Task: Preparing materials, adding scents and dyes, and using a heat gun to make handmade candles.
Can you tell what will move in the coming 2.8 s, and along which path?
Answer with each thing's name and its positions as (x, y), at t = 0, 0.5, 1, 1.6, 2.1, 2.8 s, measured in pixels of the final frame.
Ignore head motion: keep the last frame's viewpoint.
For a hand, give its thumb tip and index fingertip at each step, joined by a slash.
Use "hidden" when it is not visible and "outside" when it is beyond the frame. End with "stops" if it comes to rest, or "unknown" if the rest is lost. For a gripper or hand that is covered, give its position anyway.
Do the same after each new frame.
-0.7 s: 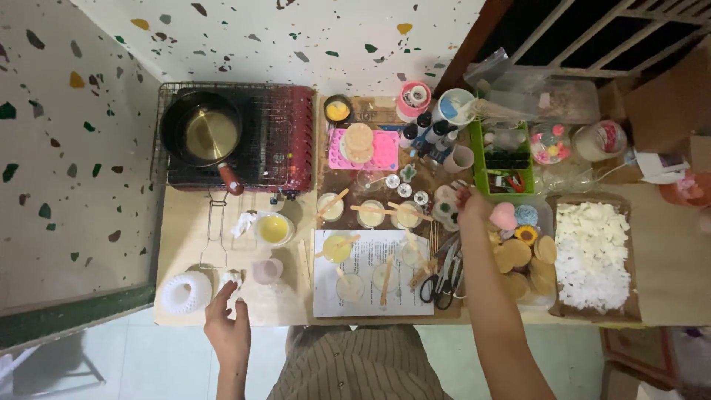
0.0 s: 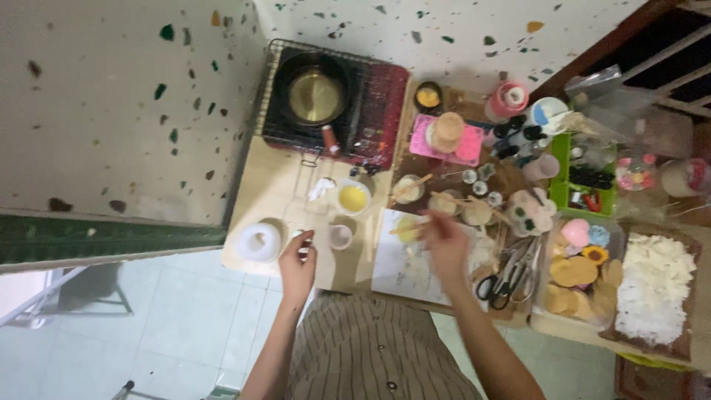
white pouring cup of yellow wax: (352, 198) (352, 198) (352, 196) (359, 198) (350, 187) (371, 183)
thin wooden stirring stick: (416, 226) (354, 211) (354, 208) (357, 206) (358, 198) (377, 197)
left hand: (309, 248)/(310, 231) (286, 272)/(293, 260) (344, 218)/(333, 198) (347, 207)/(345, 198) (355, 214)/(344, 177) (373, 211)/(358, 169)
right hand: (432, 228)/(427, 213) (353, 215)/(360, 207) (359, 211)/(361, 212) (362, 208)/(364, 205) (364, 202)/(368, 198) (383, 202)/(388, 197)

